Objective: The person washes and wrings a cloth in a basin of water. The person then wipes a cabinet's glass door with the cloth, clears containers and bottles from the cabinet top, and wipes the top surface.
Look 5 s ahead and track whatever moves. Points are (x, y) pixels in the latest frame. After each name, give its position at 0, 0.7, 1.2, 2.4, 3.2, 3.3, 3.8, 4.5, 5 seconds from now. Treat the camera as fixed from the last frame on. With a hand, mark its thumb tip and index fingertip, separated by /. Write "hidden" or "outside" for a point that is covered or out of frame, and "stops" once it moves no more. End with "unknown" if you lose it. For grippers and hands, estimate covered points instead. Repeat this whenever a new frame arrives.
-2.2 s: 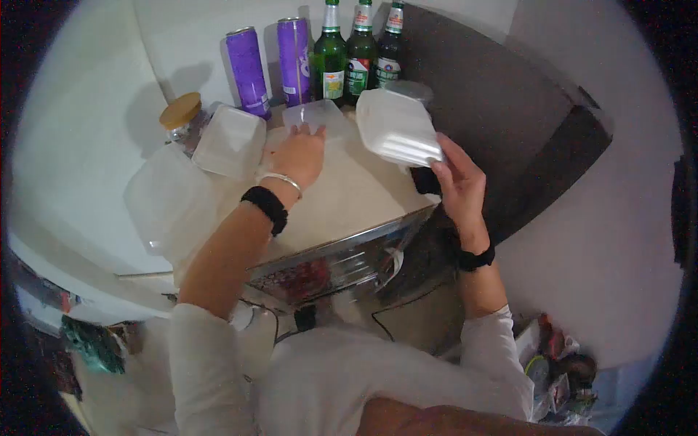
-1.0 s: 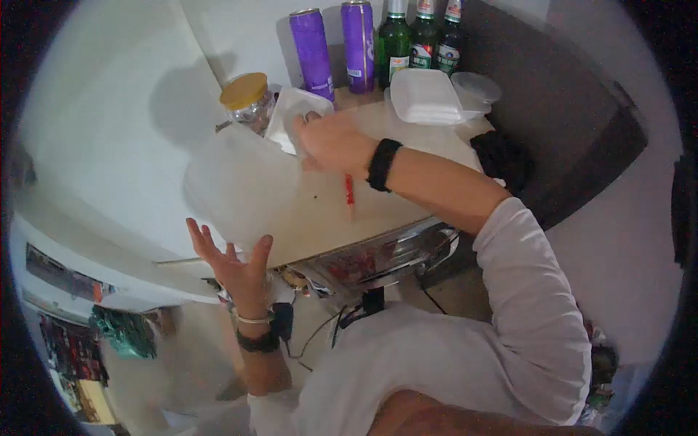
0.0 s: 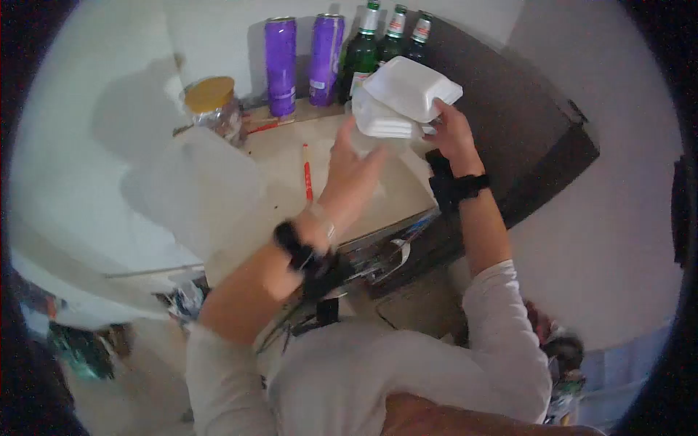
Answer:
white foam takeout box: (382, 118) (340, 119) (190, 382) hidden hidden hidden hidden hidden hidden
white foam takeout box: (412, 88) (368, 85) (177, 385) hidden hidden hidden hidden hidden hidden
large clear plastic container: (205, 191) (205, 191) (205, 191) (216, 199) (468, 128) (470, 132) (409, 107) (399, 99) (399, 99)
small clear plastic container: (377, 128) (377, 128) (377, 128) (377, 128) (377, 128) (380, 105) (364, 122) stops
black cloth: (451, 178) (451, 178) (451, 178) (451, 178) hidden hidden hidden (443, 167) (370, 195)
pair of chopsticks in a red wrapper: (308, 178) (308, 178) (308, 178) (308, 178) (308, 178) (308, 178) (308, 178) (308, 178) (293, 211)
left hand: (382, 148)/(356, 126) (327, 167)/(304, 149) (188, 401)/(190, 395) (175, 228)/(182, 220) (374, 132)/(391, 97) (394, 139)/(411, 110) (379, 156)/(367, 120) (338, 258)/(338, 211) (278, 281)/(287, 263)
right hand: (436, 98)/(430, 98) (422, 168)/(414, 140) (345, 223)/(327, 181) (286, 158)/(284, 156) (497, 163)/(477, 155) (500, 167)/(480, 159) (462, 121)/(443, 121) (448, 181)/(455, 160) (375, 231)/(363, 199)

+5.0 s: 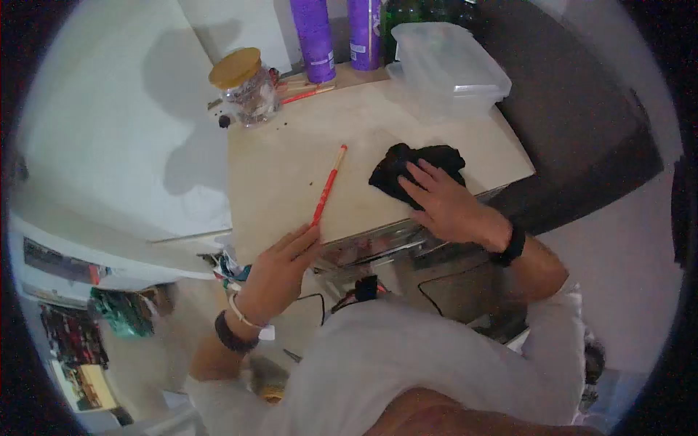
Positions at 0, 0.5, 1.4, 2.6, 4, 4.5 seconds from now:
black cloth: (416, 171) (367, 115) (333, 116) (351, 156) (213, 233) (454, 174)
pair of chopsticks in a red wrapper: (328, 187) (312, 191) (345, 261) (335, 270) (332, 263) (327, 279)
left hand: (306, 264)/(317, 246) (285, 255)/(292, 242) (278, 266)/(280, 260) (284, 282)/(281, 268) (284, 270)/(287, 271) (277, 272)/(279, 272)
right hand: (416, 215)/(406, 178) (348, 119)/(356, 103) (316, 132)/(310, 110) (343, 203)/(322, 166) (223, 248)/(211, 241) (473, 196)/(444, 177)

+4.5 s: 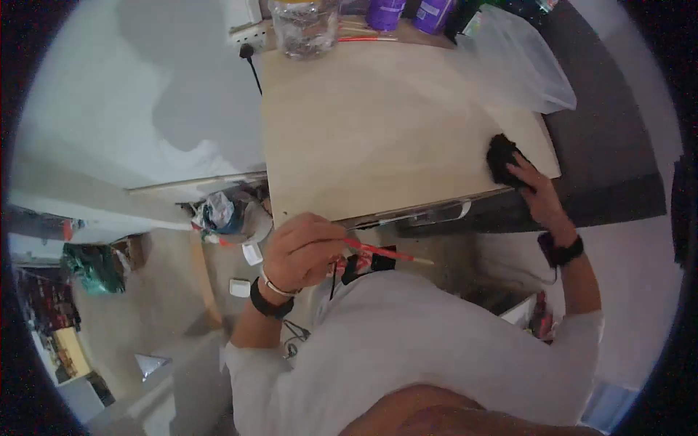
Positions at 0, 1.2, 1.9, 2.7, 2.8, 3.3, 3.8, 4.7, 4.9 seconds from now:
black cloth: (506, 161) (447, 175) (299, 188) (305, 159) (291, 125) (344, 175) (312, 178) (306, 169) (304, 167)
pair of chopsticks in a red wrapper: (386, 253) (567, 174) (531, 156) (534, 155) (533, 151) (529, 157) (528, 132) (540, 144) (540, 144)
clear jar with a yellow lid: (305, 24) (305, 24) (305, 24) (305, 24) (305, 24) (305, 24) (305, 24) (396, 1) (438, 24)
left hand: (333, 243)/(341, 244) (447, 183)/(413, 122) (325, 216)/(317, 163) (319, 191)/(326, 135) (306, 138)/(308, 90) (368, 203)/(373, 140) (342, 207)/(341, 145) unknown
right hand: (522, 187)/(501, 163) (538, 163)/(518, 151) (523, 144)/(523, 135) (529, 146)/(528, 138) (528, 143)/(526, 135) (524, 151)/(525, 134) (534, 157)/(531, 135) outside (423, 11)/outside

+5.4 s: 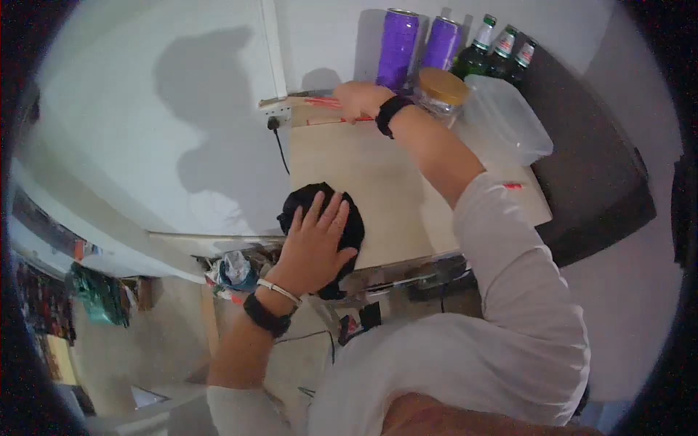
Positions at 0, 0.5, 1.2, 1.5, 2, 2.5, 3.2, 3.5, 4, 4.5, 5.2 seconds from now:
black cloth: (323, 226) (326, 225) (331, 225) (335, 226) (353, 224) (353, 138) (322, 115) (305, 125) (308, 121) (347, 111) (302, 132)
bunch of red-wrapped chopsticks: (326, 109) (323, 117) (429, 192) (481, 194) (481, 199) stops
right hand: (355, 119)/(349, 106) (347, 115)/(347, 109) (476, 192)/(472, 183) (511, 198)/(510, 189) (497, 210)/(501, 188) (493, 211)/(502, 185) stops

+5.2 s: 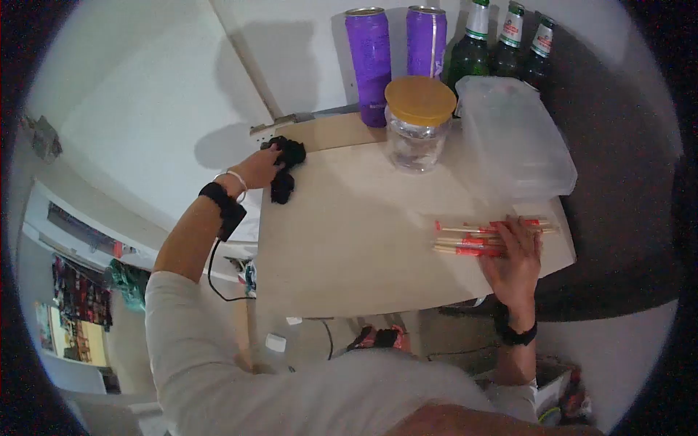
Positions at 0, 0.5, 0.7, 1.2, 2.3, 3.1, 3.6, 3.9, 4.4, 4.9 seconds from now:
black cloth: (284, 162) (288, 146) (285, 158) (292, 153) (293, 173) (295, 189) (330, 152) (337, 154) (330, 125) (327, 153)
left hand: (282, 165)/(284, 154) (287, 145)/(288, 141) (281, 163)/(287, 156) (299, 163)/(303, 143) (306, 185)/(317, 162) (297, 210)/(303, 178) (343, 170)/(347, 156) (354, 175)/(361, 146) (344, 132)/(350, 114) (335, 164)/(347, 149)

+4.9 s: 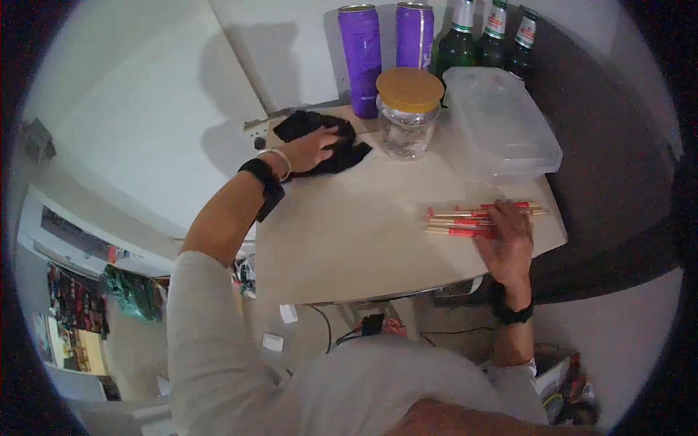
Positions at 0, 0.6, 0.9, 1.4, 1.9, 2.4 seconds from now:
black cloth: (321, 144) (301, 131) (297, 158) (297, 243) (324, 135) (282, 266)
left hand: (329, 155)/(340, 140) (306, 141)/(299, 119) (301, 171)/(295, 143) (300, 273)/(308, 228) (348, 159)/(350, 129) (292, 310)/(307, 273)

